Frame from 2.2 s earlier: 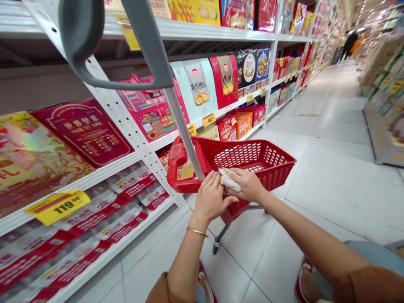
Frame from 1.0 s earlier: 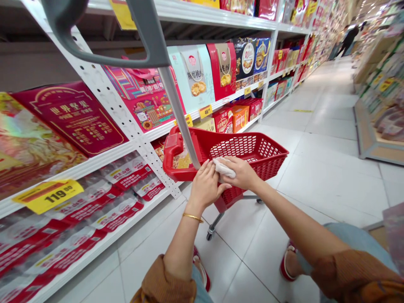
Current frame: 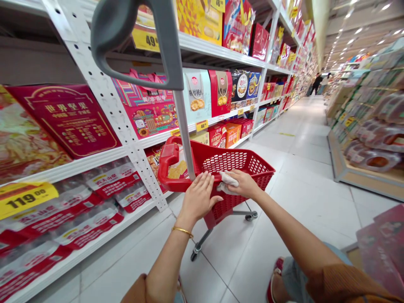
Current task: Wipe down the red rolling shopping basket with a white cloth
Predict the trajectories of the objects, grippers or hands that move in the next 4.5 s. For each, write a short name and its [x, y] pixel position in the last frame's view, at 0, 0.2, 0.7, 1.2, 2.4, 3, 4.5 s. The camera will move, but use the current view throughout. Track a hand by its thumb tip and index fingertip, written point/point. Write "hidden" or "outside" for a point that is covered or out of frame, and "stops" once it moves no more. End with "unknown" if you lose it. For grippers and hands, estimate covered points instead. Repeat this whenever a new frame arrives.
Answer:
white cloth: [228, 182] [228, 182] [218, 183] [225, 182] [220, 182] [230, 180] [230, 179]
right hand: [228, 185]/[222, 177] [228, 185]/[222, 175] [216, 188]/[212, 174] [223, 185]/[220, 174] [219, 185]/[215, 173] [229, 183]/[224, 173] [228, 182]/[224, 172]

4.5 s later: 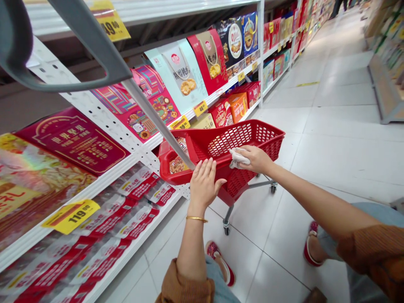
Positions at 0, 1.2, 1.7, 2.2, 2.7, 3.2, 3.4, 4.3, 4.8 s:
white cloth: [239, 158] [229, 160] [225, 160] [220, 164] [238, 158] [218, 167] [216, 168] [233, 162] [219, 175]
right hand: [238, 162]/[231, 153] [227, 165]/[223, 156] [224, 165]/[220, 157] [219, 169]/[215, 157] [237, 163]/[232, 152] [219, 170]/[215, 159] [215, 173]/[210, 162] [229, 168]/[226, 157] [216, 184]/[209, 178]

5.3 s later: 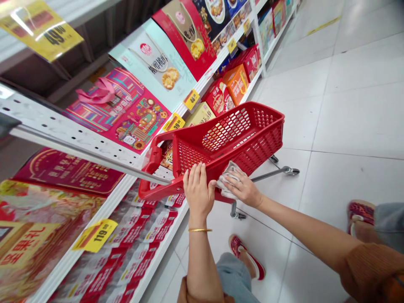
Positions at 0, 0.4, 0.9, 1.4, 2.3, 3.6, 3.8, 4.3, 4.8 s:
white cloth: [229, 179] [218, 169] [221, 170] [233, 175] [233, 173] [231, 170] [233, 173] [220, 165] [229, 162]
red rolling shopping basket: [218, 150] [219, 151] [219, 150] [213, 154] [205, 165] [207, 159] stops
right hand: [228, 188]/[222, 185] [215, 178]/[207, 171] [219, 180]/[211, 176] [234, 185]/[225, 183] [228, 184]/[220, 178] [231, 178]/[223, 173] [233, 182]/[226, 174] [219, 173]/[211, 161] [228, 164]/[222, 154]

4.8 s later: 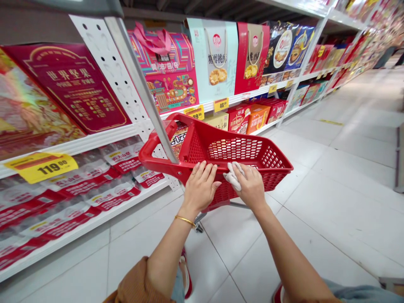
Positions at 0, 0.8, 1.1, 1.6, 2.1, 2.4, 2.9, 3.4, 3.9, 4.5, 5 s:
white cloth: [234, 175] [223, 184] [230, 184] [248, 187] [227, 187] [229, 189] [247, 190] [226, 192] [238, 193] [232, 195] [233, 192]
red rolling shopping basket: [219, 162] [216, 166] [213, 165] [211, 167] [211, 166] [212, 166] [214, 166] [208, 163] [211, 165] [215, 166] [217, 166]
left hand: [220, 181]/[215, 166] [227, 196]/[220, 172] [226, 196]/[221, 173] [225, 194]/[221, 174] [222, 191]/[222, 174] [223, 191]/[222, 174] [226, 193]/[222, 173] [224, 191]/[223, 174] [227, 192]/[224, 174] [226, 192]/[224, 174] [223, 190]/[222, 172]
right hand: [232, 177]/[232, 166] [224, 188]/[222, 174] [229, 189]/[224, 179] [240, 193]/[238, 186] [215, 199]/[211, 197] [220, 199]/[214, 197] [241, 197]/[235, 192] [214, 203]/[211, 202] [233, 201]/[226, 198] [226, 203]/[221, 202] [229, 199]/[221, 194]

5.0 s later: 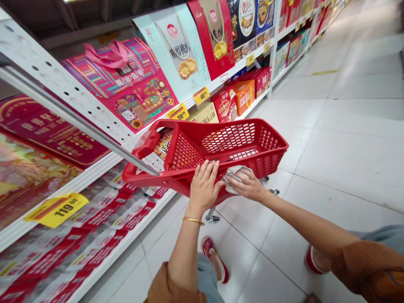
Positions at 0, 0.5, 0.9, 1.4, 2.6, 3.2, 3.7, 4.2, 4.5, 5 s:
white cloth: [235, 178] [235, 170] [222, 166] [240, 162] [260, 165] [264, 164] [253, 160] [263, 160] [264, 160] [267, 160]
red rolling shopping basket: [210, 159] [212, 157] [210, 158] [208, 161] [222, 157] [227, 153] [221, 152] [217, 154] [219, 154] [225, 153]
left hand: [222, 180]/[217, 163] [223, 180]/[217, 162] [223, 181]/[217, 164] [220, 180]/[217, 163] [237, 175]/[233, 158] [260, 175]/[253, 154] [262, 174]/[250, 153] [262, 175]/[252, 155] [262, 175]/[254, 155] [266, 176]/[258, 155]
right hand: [233, 186]/[224, 184] [232, 179]/[223, 173] [223, 171]/[216, 159] [238, 166]/[234, 155] [258, 166]/[259, 159] [266, 167]/[263, 155] [253, 165]/[250, 151] [262, 163]/[256, 152] [264, 163]/[262, 157] [266, 165]/[260, 154]

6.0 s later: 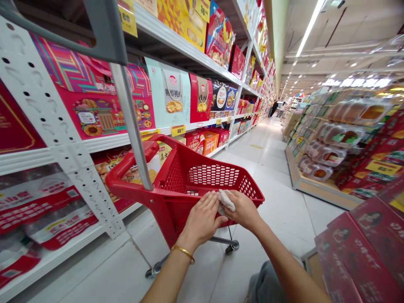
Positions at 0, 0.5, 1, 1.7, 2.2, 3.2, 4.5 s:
white cloth: [226, 201] [238, 201] [220, 201] [225, 201] [234, 200] [235, 201] [228, 208]
left hand: [227, 217]/[221, 197] [228, 217]/[222, 197] [226, 214]/[220, 196] [226, 215]/[220, 196] [225, 214]/[219, 194] stops
right hand: [226, 206]/[221, 193] [235, 203]/[231, 192] [223, 207]/[219, 192] [227, 204]/[224, 191] [233, 202]/[232, 189] [233, 204]/[235, 192] [223, 214]/[219, 207]

